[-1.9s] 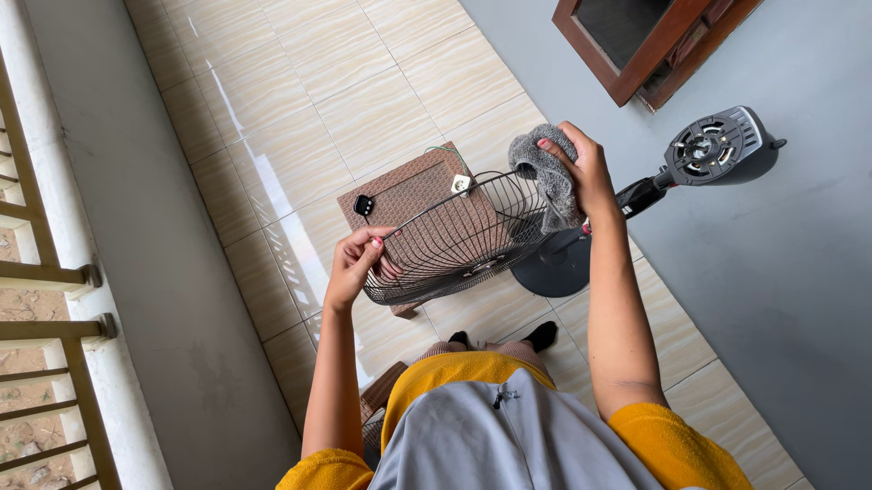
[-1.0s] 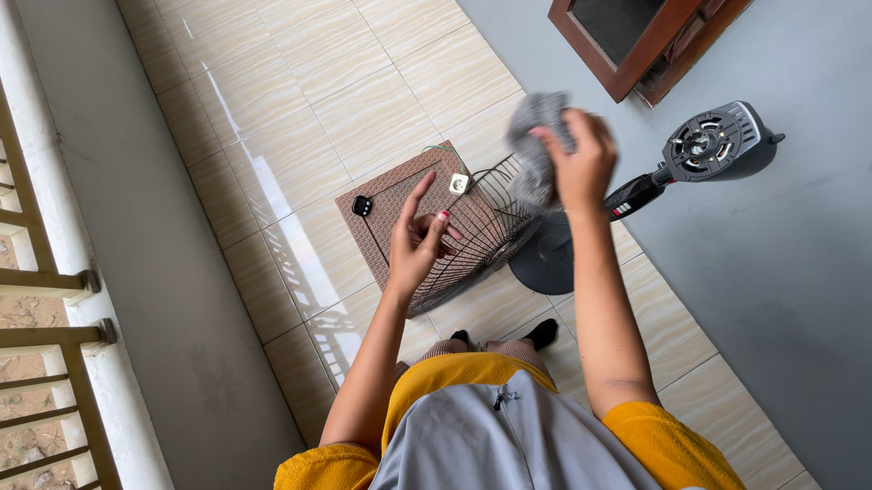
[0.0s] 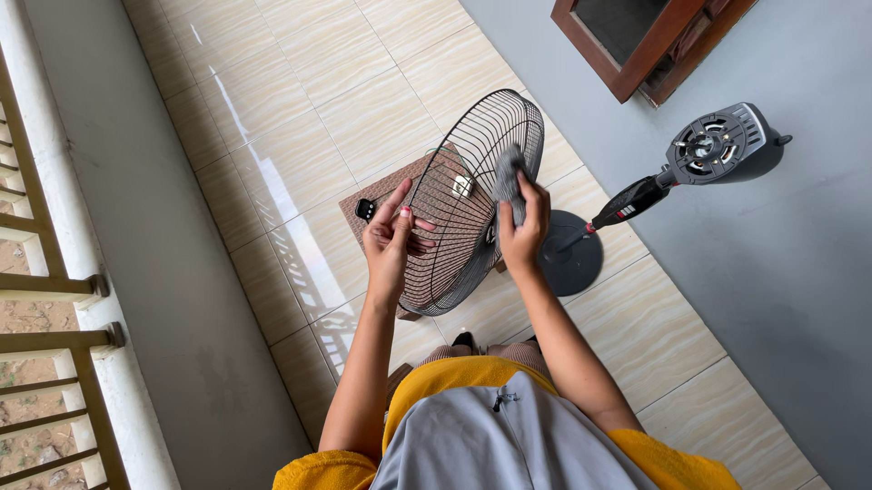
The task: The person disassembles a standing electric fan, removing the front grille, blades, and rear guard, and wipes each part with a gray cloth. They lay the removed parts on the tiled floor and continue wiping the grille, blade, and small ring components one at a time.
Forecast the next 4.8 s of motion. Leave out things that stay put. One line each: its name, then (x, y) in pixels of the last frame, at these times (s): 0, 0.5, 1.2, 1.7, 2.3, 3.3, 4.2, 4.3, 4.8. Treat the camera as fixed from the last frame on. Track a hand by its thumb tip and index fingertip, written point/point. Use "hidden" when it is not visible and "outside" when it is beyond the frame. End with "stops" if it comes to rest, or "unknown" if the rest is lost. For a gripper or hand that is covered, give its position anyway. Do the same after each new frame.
black wire fan guard: (473, 207) (476, 214) (470, 209) (474, 218) (485, 209) (483, 194) (473, 240) (473, 238) (462, 248)
gray cloth: (511, 180) (526, 137) (506, 215) (474, 147) (554, 117) (543, 178) (524, 146) (527, 146) (573, 198)
left hand: (406, 209)/(407, 184) (414, 219)/(424, 198) (407, 216)/(415, 195) (412, 220)/(422, 199) (404, 220)/(414, 197) (392, 215)/(399, 193) (407, 232)/(416, 219) (400, 233)/(410, 219) (363, 249)/(369, 242)
right hand: (505, 199)/(520, 175) (522, 142)/(539, 112) (505, 216)/(518, 197) (476, 174)/(458, 164) (569, 138)/(573, 116) (540, 176)/(553, 171) (535, 165)/(535, 149) (537, 161)/(544, 139) (575, 155)/(572, 153)

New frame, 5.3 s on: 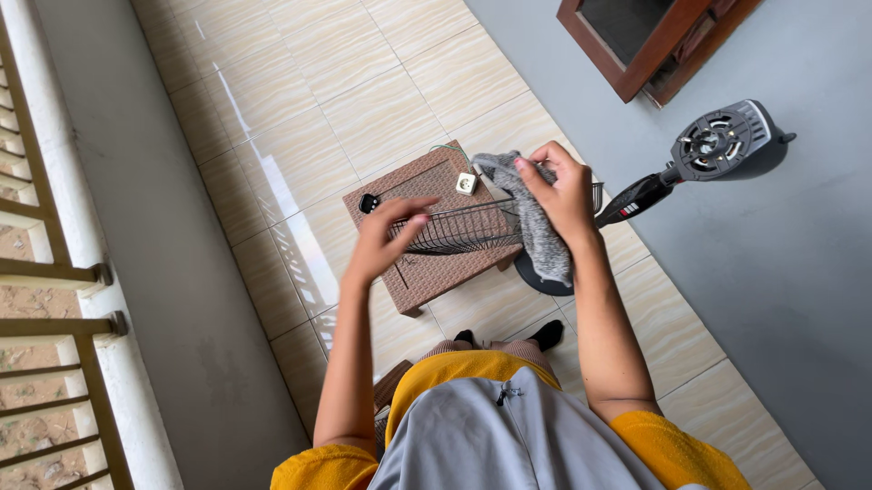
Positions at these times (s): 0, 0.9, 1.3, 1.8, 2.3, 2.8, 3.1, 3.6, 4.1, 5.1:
black wire fan guard: (484, 229) (487, 234) (494, 219) (497, 209) (495, 202) (485, 190) (485, 187) (464, 191) (441, 246) (436, 235)
gray cloth: (534, 215) (525, 159) (492, 174) (538, 163) (551, 176) (505, 212) (532, 205) (504, 217) (511, 226) (498, 228)
left hand: (423, 220)/(433, 202) (459, 204)/(469, 202) (446, 201)/(458, 197) (430, 196)/(446, 193) (413, 199)/(430, 194) (406, 189)/(424, 185) (401, 198)/(419, 193) (431, 204)/(431, 195) (469, 266)/(462, 246) (482, 250)/(485, 246)
right hand: (519, 162)/(529, 168) (526, 178)/(526, 158) (511, 197)/(503, 176) (525, 186)/(539, 172) (557, 170)/(569, 161) (487, 228)/(504, 217) (531, 188)/(546, 181) (510, 199)/(515, 192) (492, 193)/(518, 184) (484, 207)/(495, 192)

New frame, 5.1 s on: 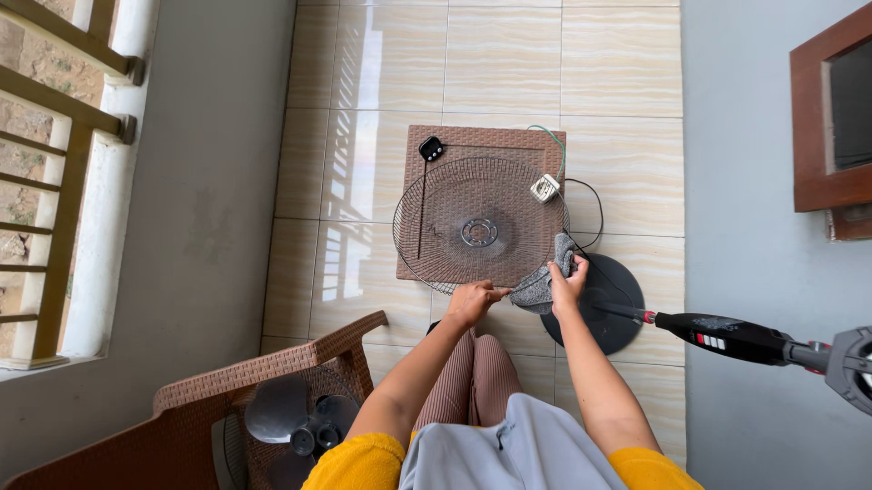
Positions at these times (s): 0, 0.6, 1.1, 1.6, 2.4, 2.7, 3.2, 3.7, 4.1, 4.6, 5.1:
gray cloth: (545, 278) (549, 260) (536, 269) (524, 270) (428, 285) (380, 353) (311, 421) (281, 487) outside outside outside
left hand: (511, 290)/(518, 287) (493, 295)/(518, 287) (481, 298)/(508, 289) (471, 300)/(493, 287) (405, 285)/(400, 272) (351, 360)/(334, 324) (244, 408)/(244, 380) outside/(197, 467) outside/(290, 446) outside outside
right hand: (545, 244)/(570, 235) (543, 248)/(561, 236) (526, 254)/(545, 241) (514, 258)/(531, 243) (447, 296)/(471, 233) (421, 352)/(405, 318) (304, 397)/(298, 374) (294, 463)/(289, 439) outside/(293, 475) outside/(349, 473) (349, 486)/(367, 474)

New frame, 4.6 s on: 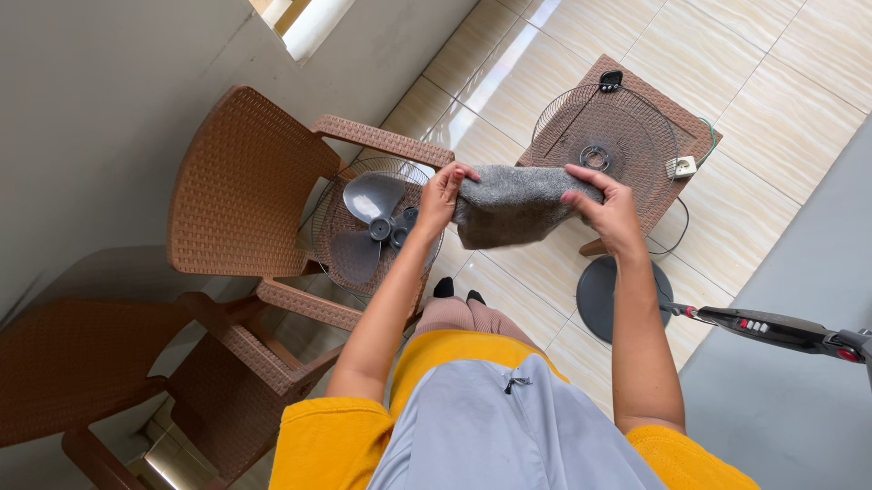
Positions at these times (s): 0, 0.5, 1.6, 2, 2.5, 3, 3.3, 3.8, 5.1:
gray cloth: (518, 201) (508, 207) (442, 255) (429, 254) (416, 258) (411, 214) (463, 162) (512, 175) (657, 147)
black plastic lock ring: (399, 237) (399, 237) (399, 237) (399, 237) (400, 237) (402, 196) (431, 172) (500, 173) (615, 140)
left hand: (476, 167)/(481, 171) (470, 193)/(458, 189) (404, 264)/(371, 240) (399, 244)/(374, 227) (387, 226)/(371, 222) (386, 197)/(376, 184) (413, 177)/(406, 163) (492, 179)/(488, 157) (628, 150)/(636, 124)
right hand: (563, 197)/(568, 169) (543, 189)/(555, 193) (410, 235)/(404, 216) (399, 234)/(385, 215) (378, 231)/(378, 214) (401, 195)/(417, 163) (468, 155)/(480, 134) (522, 183)/(511, 148) (655, 144)/(671, 110)

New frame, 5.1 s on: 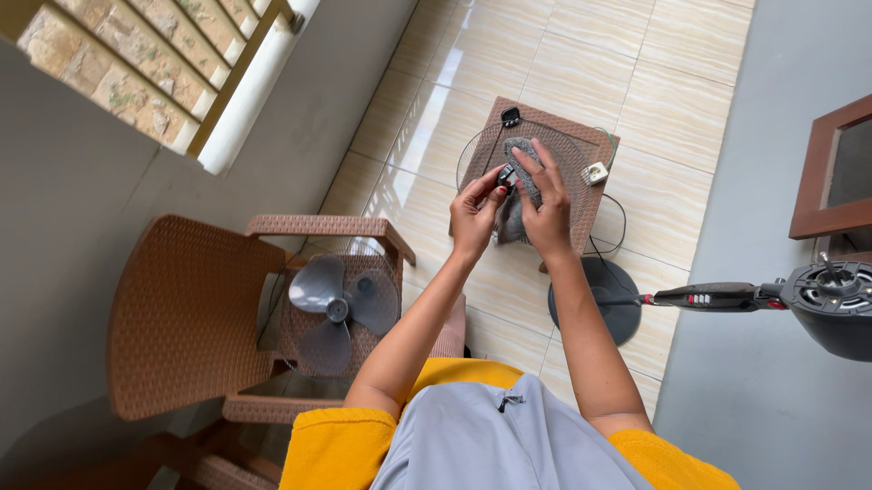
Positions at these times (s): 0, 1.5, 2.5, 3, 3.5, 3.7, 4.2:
gray cloth: (519, 184) (544, 97) (557, 79) (553, 87) (572, 47) (557, 81) (559, 76)
black plastic lock ring: (507, 176) (549, 67) (548, 55) (552, 54) (548, 68) (547, 73) (548, 66)
left hand: (504, 189)/(503, 166) (534, 82)/(538, 60) (529, 64)/(535, 43) (535, 66)/(543, 44) (543, 78)/(549, 64) (540, 83)/(547, 64) (535, 76)/(543, 60)
right hand: (518, 181)/(517, 153) (559, 115)/(559, 68) (565, 118)/(543, 77) (574, 106)/(566, 54) (572, 94)/(545, 54) (583, 90)/(570, 42) (580, 77)/(584, 36)

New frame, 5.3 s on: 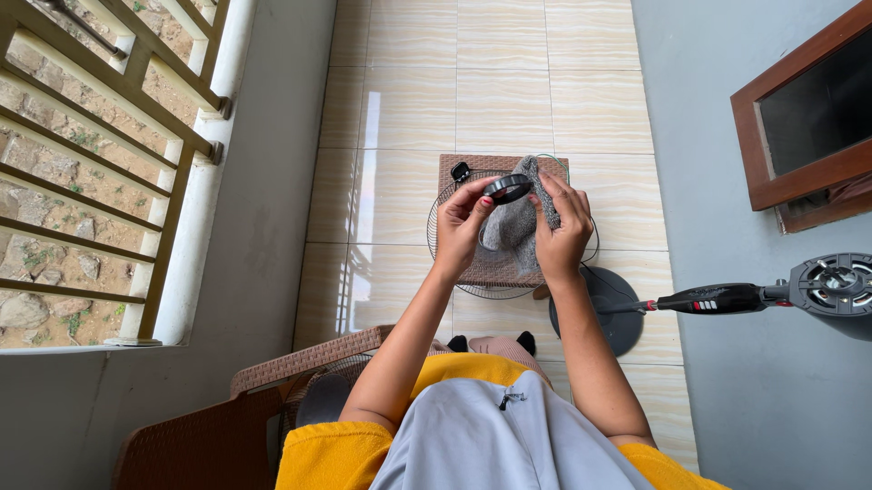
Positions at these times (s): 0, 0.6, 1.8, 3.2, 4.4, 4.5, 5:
gray cloth: (518, 220) (515, 208) (534, 219) (536, 229) (517, 179) (516, 202) (517, 202)
black plastic lock ring: (508, 188) (502, 185) (503, 169) (507, 181) (500, 180) (503, 178) (499, 165)
left hand: (492, 198)/(496, 179) (493, 195)/(494, 177) (487, 185)/(489, 173) (487, 186)/(492, 168) (495, 193)/(495, 167) (492, 192)/(492, 167) (481, 178)/(481, 152)
right hand: (533, 194)/(540, 172) (536, 208)/(518, 169) (560, 200)/(557, 174) (553, 181)/(549, 177) (533, 190)/(504, 162) (544, 183)/(519, 153) (531, 176)/(530, 141)

